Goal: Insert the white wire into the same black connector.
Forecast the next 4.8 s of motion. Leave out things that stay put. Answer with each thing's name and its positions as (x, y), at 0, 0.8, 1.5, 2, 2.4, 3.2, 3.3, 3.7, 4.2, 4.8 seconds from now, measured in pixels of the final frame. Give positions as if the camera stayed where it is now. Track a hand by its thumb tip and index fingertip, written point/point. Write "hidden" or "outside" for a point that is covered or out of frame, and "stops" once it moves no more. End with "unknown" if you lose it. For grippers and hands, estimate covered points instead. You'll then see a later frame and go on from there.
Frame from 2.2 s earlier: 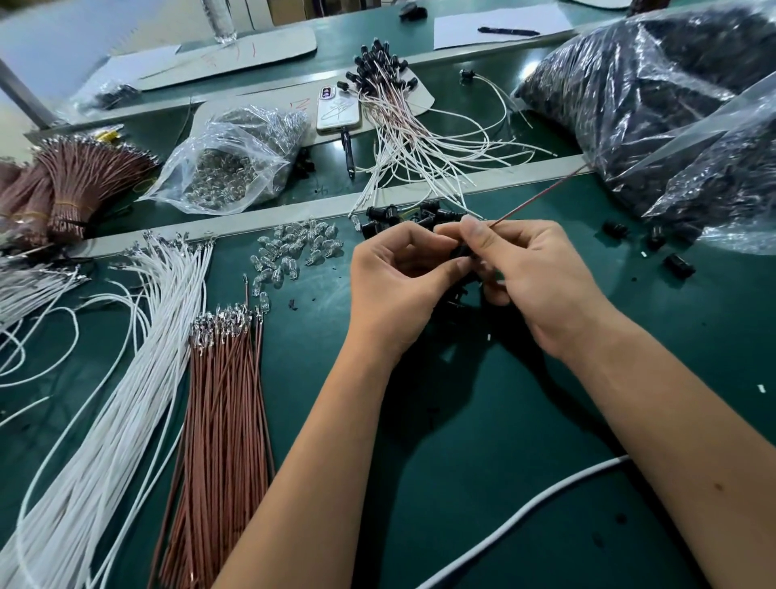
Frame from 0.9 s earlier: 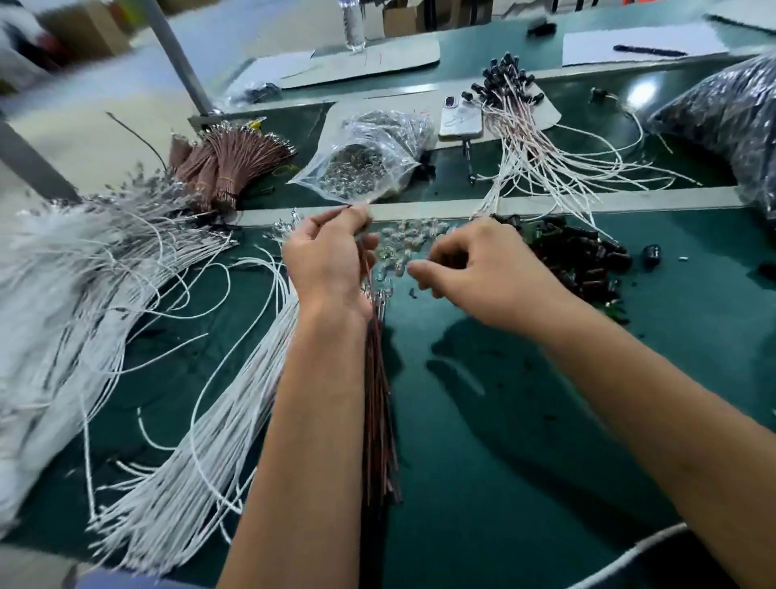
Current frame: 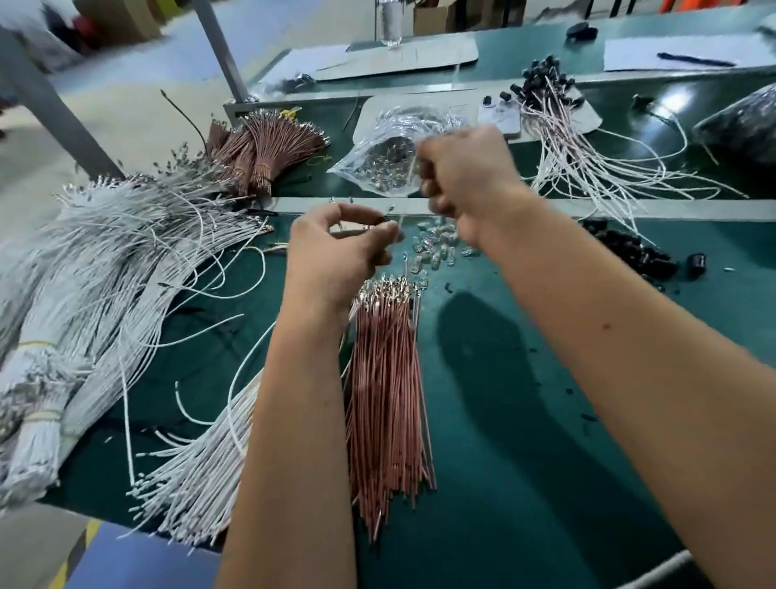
brown wire: hidden (525, 362) (535, 349) (527, 337) (534, 324) (554, 353) (552, 356) (524, 365) stops
thin white wire: (409, 182) (601, 260) (735, 194) (733, 192) (731, 205) (727, 209) (729, 207) (724, 207) (732, 208) (731, 208)
black connector: hidden hidden (595, 267) (596, 271) (603, 265) (618, 278) (618, 281) (625, 279) stops
left hand: (394, 230)/(381, 223) (587, 232)/(565, 224) (602, 288)/(597, 267) (606, 292)/(595, 269) (593, 304)/(599, 262) (607, 275)/(614, 286) (607, 284)/(613, 290) (614, 280)/(634, 299) stops
right hand: (418, 155)/(420, 161) (596, 308)/(601, 325) (663, 228)/(672, 217) (655, 232)/(660, 221) (657, 236)/(666, 231) (658, 234)/(665, 233) (657, 234)/(664, 234) (664, 232)/(666, 234) (683, 226)/(683, 229) (674, 231)/(673, 234)

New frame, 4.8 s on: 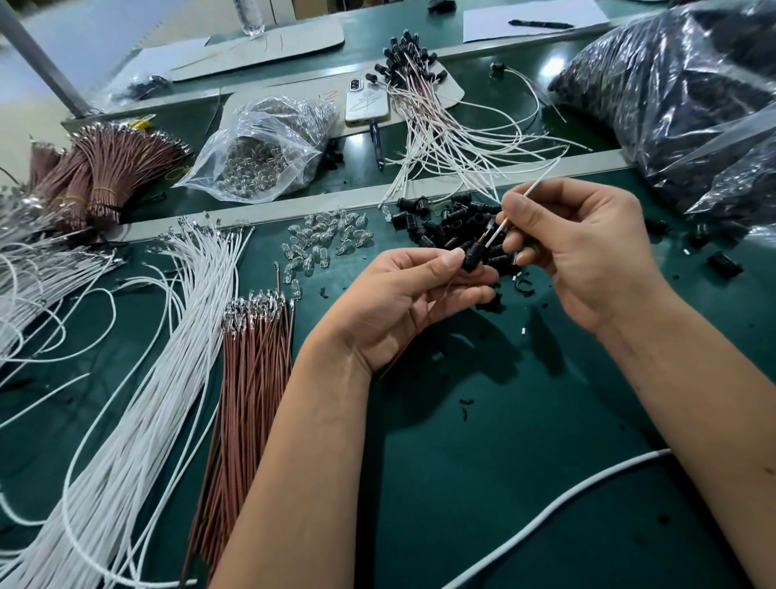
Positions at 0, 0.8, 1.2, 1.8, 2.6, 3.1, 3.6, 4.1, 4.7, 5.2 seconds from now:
brown wire: (396, 361) (387, 368) (387, 374) (405, 356) (428, 332) (424, 336) (424, 330) (423, 333) (439, 337) (436, 332)
thin white wire: (548, 169) (532, 193) (524, 176) (526, 179) (515, 181) (520, 202) (514, 207) (516, 221) (483, 240) (458, 318)
black connector: (473, 256) (473, 256) (467, 247) (476, 254) hidden hidden hidden hidden (471, 285) (463, 281)
left hand: (462, 260)/(483, 272) (459, 260)/(477, 264) (457, 252)/(462, 255) (477, 258)/(470, 255) (476, 262)/(474, 264) (477, 261)/(477, 261) (487, 271)/(479, 264) (493, 273)/(481, 266) (494, 267)/(480, 266) (485, 259)/(474, 259)
right hand: (506, 199)/(509, 201) (491, 226)/(502, 242) (488, 219)/(477, 244) (477, 233)/(475, 240) (493, 206)/(474, 230) (516, 194)/(493, 208) (516, 191)/(489, 207) (518, 188)/(487, 207) (480, 221)/(465, 243) (485, 234)/(470, 247)

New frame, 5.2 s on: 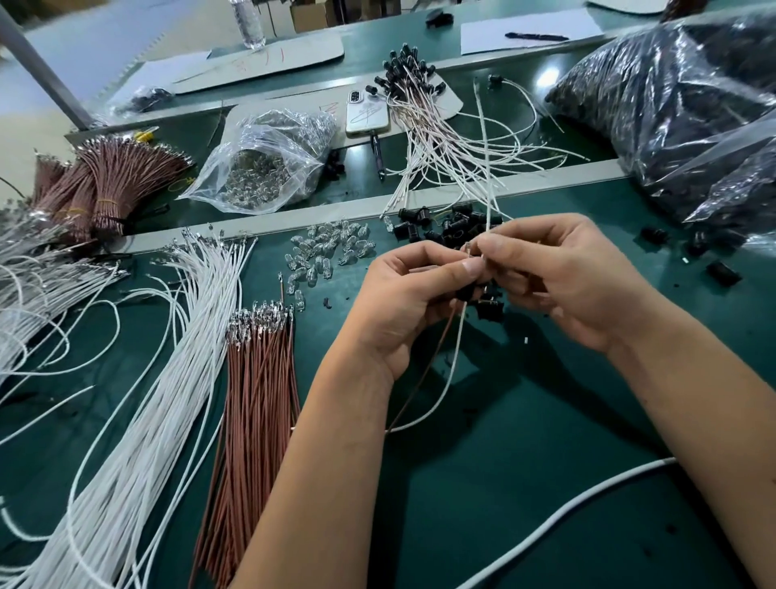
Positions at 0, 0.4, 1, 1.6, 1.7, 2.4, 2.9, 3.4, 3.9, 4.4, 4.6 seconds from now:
brown wire: (440, 342) (441, 350) (436, 376) (433, 373) (433, 372) (436, 371) (442, 344) (432, 326) (441, 332) (429, 348) (449, 350)
thin white wire: (461, 328) (459, 365) (464, 413) (466, 443) (468, 450) (470, 453) (471, 454) (468, 434) (518, 430) (556, 424) (554, 427)
black connector: (466, 291) (466, 294) (471, 300) (466, 293) (466, 293) (467, 292) (470, 293) (450, 263) (416, 238) (418, 264) (455, 270)
left hand: (487, 270)/(476, 270) (489, 275)/(473, 272) (495, 282)/(479, 277) (494, 278)/(476, 273) (490, 274)/(475, 270) (488, 273)/(474, 268) (483, 273)/(481, 268) (455, 247)/(460, 244) (409, 220)/(416, 217) (417, 246)/(423, 244) (450, 248)/(455, 247)
right hand: (486, 246)/(472, 258) (488, 244)/(471, 256) (499, 230)/(481, 232) (493, 239)/(481, 243) (486, 253)/(476, 256) (484, 246)/(485, 250) (489, 253)/(501, 256) (483, 237)/(472, 258) (460, 286)/(461, 300) (485, 251)/(481, 297) (463, 288)/(465, 298)

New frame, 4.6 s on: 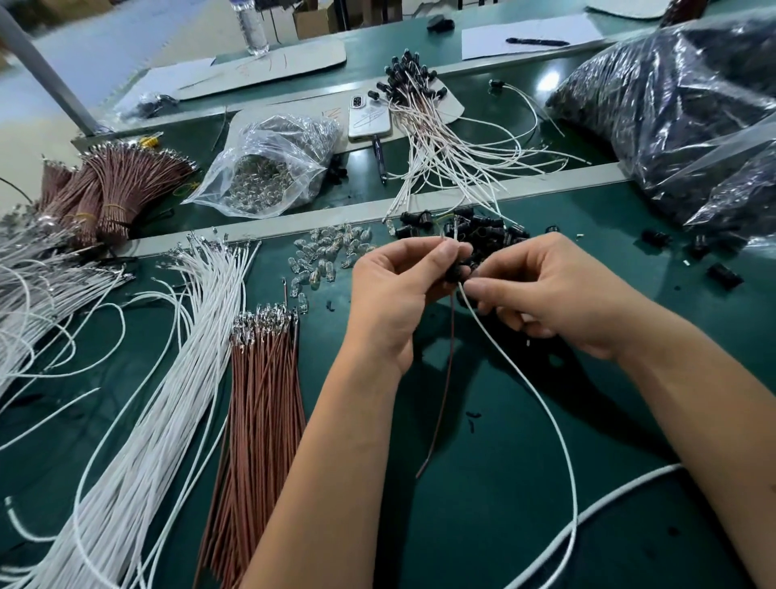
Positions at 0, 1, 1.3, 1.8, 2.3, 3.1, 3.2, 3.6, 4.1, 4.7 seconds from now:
brown wire: (451, 352) (447, 352) (449, 354) (345, 370) (346, 364) (455, 333) (454, 334) (446, 321) (447, 323) (462, 334)
thin white wire: (557, 429) (553, 434) (556, 439) (558, 440) (566, 442) (566, 441) (566, 441) (554, 426) (555, 429) (564, 442)
black connector: (457, 272) (459, 276) (469, 288) hidden hidden (481, 291) (481, 293) (462, 266) (462, 262) (482, 284)
left hand: (452, 251)/(457, 250) (465, 258)/(466, 253) (480, 267)/(479, 262) (491, 271)/(488, 264) (491, 274)/(489, 272) (487, 269)/(485, 265) (487, 271)/(486, 267) (462, 248)/(464, 245) (458, 246)/(468, 244) (481, 263)/(488, 264)
right hand: (465, 291)/(467, 300) (485, 245)/(488, 246) (480, 259)/(480, 247) (479, 255)/(490, 250) (479, 257)/(487, 254) (485, 245)/(491, 251) (482, 248)/(489, 253) (482, 245)/(479, 263) (476, 281)/(479, 295) (497, 239)/(482, 238)

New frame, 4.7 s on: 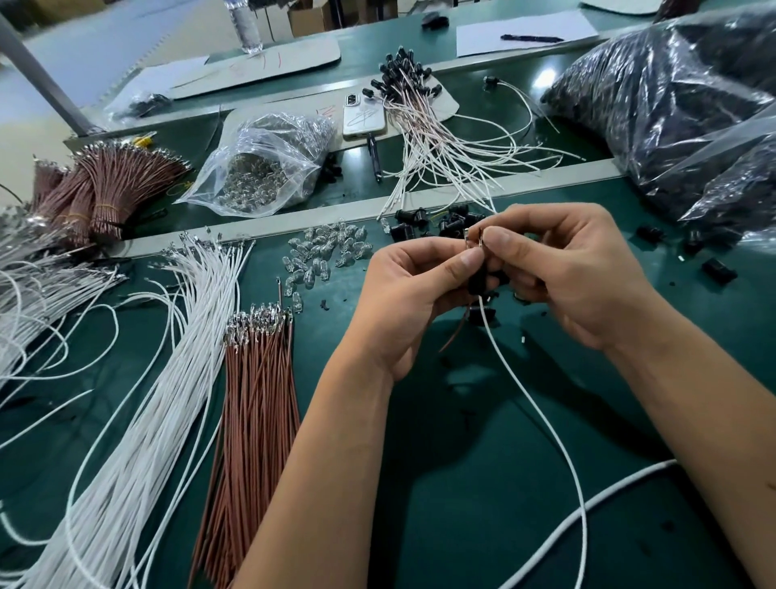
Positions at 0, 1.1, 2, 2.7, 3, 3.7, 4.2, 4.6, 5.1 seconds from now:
brown wire: (457, 332) (437, 359) (436, 331) (441, 334) (440, 335) (447, 341) (448, 339) (436, 333) (440, 339)
thin white wire: (559, 440) (544, 438) (538, 431) (536, 429) (536, 429) (537, 427) (539, 427) (535, 428) (536, 432)
black connector: (477, 282) (478, 289) (450, 255) (454, 252) (454, 254) (453, 252) (461, 251) (469, 252) (471, 244)
left hand: (475, 260)/(483, 261) (478, 269)/(479, 264) (443, 237)/(452, 234) (446, 234)/(449, 230) (448, 235)/(450, 232) (450, 236)/(449, 229) (457, 241)/(455, 230) (466, 250)/(460, 225) (475, 258)/(466, 231)
right hand: (491, 235)/(476, 235) (481, 241)/(482, 241) (450, 284)/(454, 283) (450, 285)/(451, 286) (449, 288)/(452, 288) (449, 290)/(461, 296) (451, 294)/(467, 298) (454, 298)/(464, 296) (457, 280)/(463, 280)

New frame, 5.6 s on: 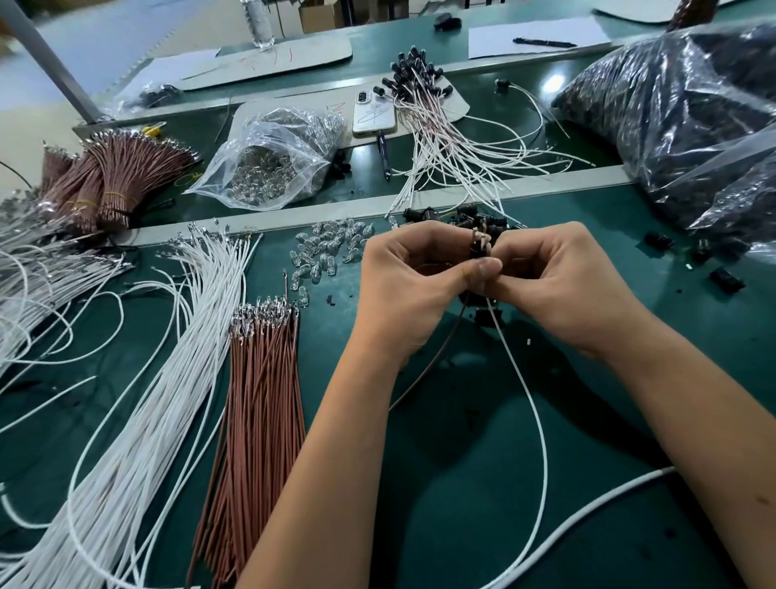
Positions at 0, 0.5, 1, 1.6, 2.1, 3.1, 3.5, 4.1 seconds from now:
black connector: (479, 249) (482, 248) (484, 249) (488, 252) (487, 246) (475, 231) (482, 235) (487, 242)
left hand: (488, 272)/(476, 251) (495, 271)/(480, 246) (497, 272)/(486, 241) (499, 279)/(491, 245) (499, 275)/(486, 237) (484, 260)/(468, 236) (490, 265)/(477, 233) (498, 272)/(487, 229)
right hand: (466, 279)/(477, 286) (471, 282)/(478, 284) (471, 290)/(482, 288) (471, 291)/(478, 288) (471, 282)/(482, 284) (469, 268)/(487, 274) (472, 269)/(486, 274) (470, 268)/(500, 279)

